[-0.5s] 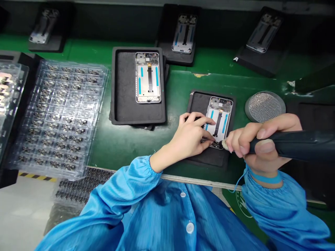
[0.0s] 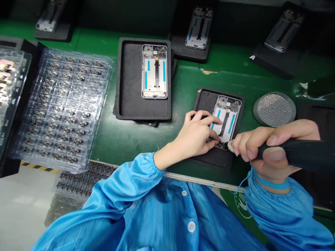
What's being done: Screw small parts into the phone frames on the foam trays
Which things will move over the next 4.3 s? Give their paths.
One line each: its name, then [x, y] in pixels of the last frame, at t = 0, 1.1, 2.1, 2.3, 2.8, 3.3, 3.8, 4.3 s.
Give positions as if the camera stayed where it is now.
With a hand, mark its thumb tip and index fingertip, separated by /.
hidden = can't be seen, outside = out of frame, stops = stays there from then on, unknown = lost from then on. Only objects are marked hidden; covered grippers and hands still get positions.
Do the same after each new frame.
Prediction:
dark electric screwdriver: [291, 153] outside outside outside outside outside outside outside
black foam tray with phone frame: [217, 128] [248, 55] outside stops
black foam tray with phone frame: [283, 38] [283, 38] [283, 38] [283, 38] outside outside [212, 135] [206, 144]
black foam tray with phone frame: [193, 32] [193, 32] [212, 25] [202, 8] outside stops
left hand: [214, 140]/[217, 145] [226, 86]/[237, 78] [189, 33]/[179, 22] [177, 25]/[167, 14] [260, 64]/[265, 59] [249, 51]/[253, 54] [177, 156]/[191, 162] [195, 128]/[203, 123]
right hand: [265, 153]/[269, 150] outside outside outside outside outside outside outside

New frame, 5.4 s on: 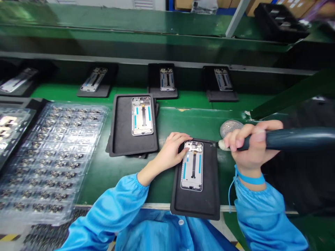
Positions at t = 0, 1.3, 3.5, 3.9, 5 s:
dark electric screwdriver: [277, 139] [234, 138] hidden hidden [271, 129]
small black phone part: hidden hidden hidden [63, 164] [192, 170]
left hand: [186, 148]/[193, 140] [196, 151]/[198, 151] [78, 155]/[77, 161] [83, 154]/[77, 166] [190, 167]/[186, 159]
right hand: [255, 131]/[256, 133] [218, 133]/[222, 137] unknown

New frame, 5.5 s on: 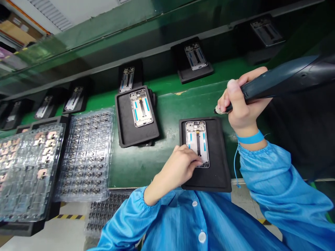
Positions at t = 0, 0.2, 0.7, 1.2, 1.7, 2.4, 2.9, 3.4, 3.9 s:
dark electric screwdriver: [267, 84] [265, 83] [267, 85] [315, 72] [301, 73] [257, 107] [237, 114] [232, 120] [243, 122]
black foam tray with phone frame: [204, 154] [204, 154] [204, 154] [204, 154] [204, 154] [204, 154] [204, 154] [204, 154] [205, 133]
small black phone part: [203, 164] [203, 164] [204, 139] stops
left hand: [199, 161]/[201, 164] [201, 162]/[202, 165] [199, 163]/[200, 151] [198, 143]/[198, 128] [199, 141]/[199, 126] [202, 140]/[203, 125] [202, 140]/[205, 126] [203, 140]/[205, 125] [213, 166]/[202, 135]
right hand: [229, 79]/[238, 87] [227, 79]/[237, 88] [232, 78]/[242, 85] [288, 61]/[291, 74] [269, 66]/[274, 78] [238, 109]/[241, 111] [212, 123]/[217, 122] [204, 131]/[212, 126] [214, 126]/[221, 124]

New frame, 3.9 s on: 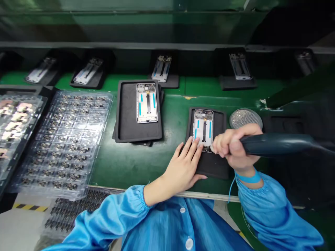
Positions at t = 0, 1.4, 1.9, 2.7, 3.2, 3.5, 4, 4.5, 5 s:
dark electric screwdriver: [264, 144] [330, 115] [322, 114] [311, 119] [280, 115] [257, 112] [260, 114] [261, 118] [257, 121]
black foam tray with phone frame: [206, 143] [219, 63] stops
black foam tray with phone frame: [236, 69] [233, 99] [199, 155] [201, 166] stops
left hand: [206, 176]/[202, 144] [201, 122]/[212, 124] [179, 181]/[188, 184] [194, 138]/[202, 127] [197, 136]/[202, 127] [198, 137]/[203, 128] [204, 138]/[206, 132] [204, 138]/[203, 139] [204, 139]/[203, 139]
right hand: [233, 142]/[237, 141] [302, 100]/[293, 110] [294, 102]/[290, 111] [288, 106]/[290, 114] [249, 109]/[254, 111] [223, 109]/[232, 111] [237, 109]/[240, 114] [238, 114]/[240, 118] [231, 118]/[236, 121]

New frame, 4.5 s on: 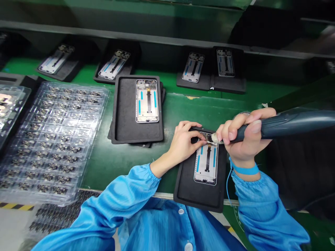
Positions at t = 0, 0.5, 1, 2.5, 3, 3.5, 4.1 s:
dark electric screwdriver: [275, 128] [272, 131] [264, 126] hidden [271, 132] [298, 130] [316, 129]
small black phone part: hidden hidden hidden [80, 110] [59, 94] [206, 170] [209, 179]
left hand: [204, 141]/[204, 142] [204, 141]/[204, 142] [199, 138]/[205, 128] [90, 108]/[78, 111] [64, 81]/[71, 95] [203, 168]/[203, 170] [201, 175]/[203, 176]
right hand: [253, 122]/[249, 125] [245, 126]/[245, 127] [239, 120]/[243, 122] unknown

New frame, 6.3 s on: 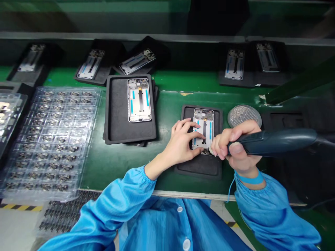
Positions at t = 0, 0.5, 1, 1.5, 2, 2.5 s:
dark electric screwdriver: [267, 142] [281, 142] [292, 142] [325, 130] [331, 131] outside
black foam tray with phone frame: [200, 141] [197, 149] [202, 107] [245, 66] [247, 63] [238, 55]
left hand: [199, 149]/[202, 141] [209, 176]/[203, 148] [203, 132]/[200, 116] [225, 85]/[230, 81] [244, 64]/[231, 61] [228, 55]/[222, 50]

